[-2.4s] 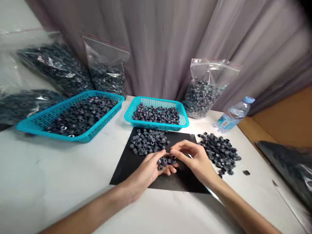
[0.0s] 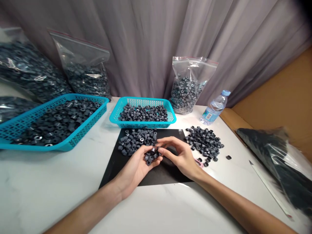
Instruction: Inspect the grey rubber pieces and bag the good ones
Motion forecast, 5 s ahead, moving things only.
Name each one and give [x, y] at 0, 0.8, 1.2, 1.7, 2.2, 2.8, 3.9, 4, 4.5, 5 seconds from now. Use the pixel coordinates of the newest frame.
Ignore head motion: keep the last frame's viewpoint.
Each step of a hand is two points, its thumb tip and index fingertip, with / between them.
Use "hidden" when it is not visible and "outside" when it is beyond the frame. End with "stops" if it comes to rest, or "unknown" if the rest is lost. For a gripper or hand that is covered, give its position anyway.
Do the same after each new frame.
left hand: [154, 147]/[160, 147] [154, 147]/[161, 149] [156, 146]/[161, 147] [156, 148]/[161, 150] [154, 145]/[160, 149] [156, 146]/[160, 148] [161, 148]/[159, 148] stops
right hand: [161, 150]/[157, 142] [163, 142]/[157, 138] [161, 143]/[151, 136] [160, 145]/[153, 143] [162, 145]/[160, 145] [162, 148]/[159, 146] [164, 146]/[162, 144] [163, 147]/[160, 145] [162, 148]/[160, 149] [163, 147]/[161, 148]

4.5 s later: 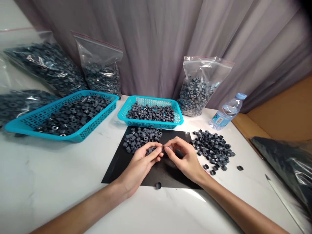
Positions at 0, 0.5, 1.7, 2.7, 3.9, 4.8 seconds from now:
handful of grey rubber pieces: [152, 151] [154, 156] stops
right hand: [166, 148]/[165, 149] [168, 147]/[166, 148] [169, 147]/[164, 145] [169, 147]/[162, 146] [168, 149]/[163, 145] [174, 143]/[171, 142]

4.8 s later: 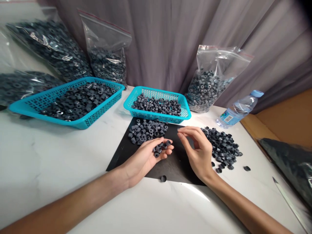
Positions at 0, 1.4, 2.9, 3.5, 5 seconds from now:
handful of grey rubber pieces: [160, 148] [161, 150] [157, 148] [159, 149] [155, 143]
black rubber ring: [163, 178] [172, 147] hidden hidden hidden
left hand: [165, 139]/[170, 141] [164, 139]/[169, 140] [163, 140]/[167, 142] [165, 137]/[170, 138] [159, 134]/[162, 142]
right hand: [182, 136]/[179, 134] [174, 147]/[168, 144] [171, 132]/[172, 134] [166, 138]/[164, 140] [168, 144]/[166, 146]

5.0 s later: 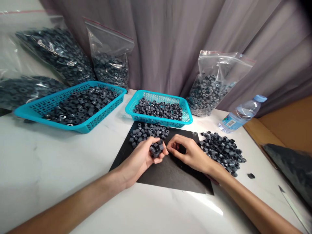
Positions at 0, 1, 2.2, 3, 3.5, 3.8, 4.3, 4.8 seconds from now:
handful of grey rubber pieces: [156, 149] [159, 151] [162, 156] [158, 152] [159, 152] [160, 153] [162, 153] [170, 164]
left hand: [161, 139]/[164, 147] [162, 142]/[168, 147] [165, 146]/[173, 146] [161, 143]/[166, 145] [163, 143]/[168, 146] [165, 141]/[167, 147] [168, 142]/[170, 146] [179, 152]/[180, 160]
right hand: [170, 149]/[168, 151] [173, 147]/[171, 146] [171, 147]/[171, 149] [171, 142]/[169, 144] [171, 144]/[171, 148] [165, 148]/[169, 150] [181, 134]/[181, 140] [191, 138]/[191, 129]

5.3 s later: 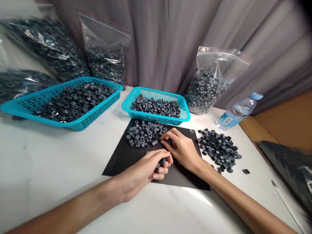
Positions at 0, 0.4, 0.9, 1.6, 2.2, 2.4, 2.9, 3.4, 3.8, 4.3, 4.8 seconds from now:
handful of grey rubber pieces: [161, 162] [153, 151] [154, 150] [158, 150] [145, 137] [146, 138] [151, 142] [155, 150] [156, 150] [156, 152] [147, 138]
left hand: [170, 153]/[169, 161] [163, 137]/[158, 151] [162, 135]/[163, 146] [164, 137]/[167, 147] [152, 123]/[153, 132] [153, 124]/[152, 135] [157, 128]/[161, 139] [162, 138]/[165, 143] [162, 139]/[164, 144] [162, 137]/[164, 146] [155, 125]/[152, 132]
right hand: [164, 142]/[161, 141] [171, 135]/[172, 137] [167, 143]/[163, 144] [167, 147]/[162, 142] [153, 162]/[148, 154] [153, 160]/[151, 160] [168, 142]/[171, 136] [165, 147]/[161, 140] [165, 148]/[161, 141] [165, 149]/[160, 148] [169, 139]/[166, 138]

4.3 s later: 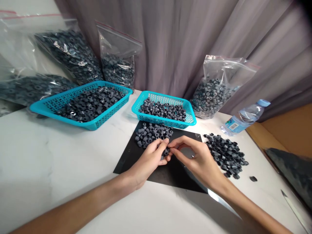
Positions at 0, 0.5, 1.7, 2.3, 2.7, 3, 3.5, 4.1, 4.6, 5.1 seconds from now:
handful of grey rubber pieces: [164, 152] [157, 138] [162, 147] [164, 151] [165, 150] [165, 151] [163, 152] [162, 156] [152, 136] [164, 145]
left hand: [171, 139]/[172, 147] [165, 126]/[162, 133] [170, 139]/[171, 147] [172, 139]/[173, 144] [172, 138]/[173, 146] [172, 139]/[174, 143] [172, 139]/[172, 145] [169, 145]/[167, 151] [161, 129]/[156, 136] [172, 136]/[170, 145]
right hand: [173, 150]/[169, 148] [176, 141]/[173, 140] [177, 147]/[175, 146] [177, 146]/[174, 138] [177, 145]/[174, 142] [176, 146]/[172, 141] [178, 145]/[176, 144] [166, 162]/[157, 151] [170, 148]/[163, 142] [176, 147]/[175, 147]

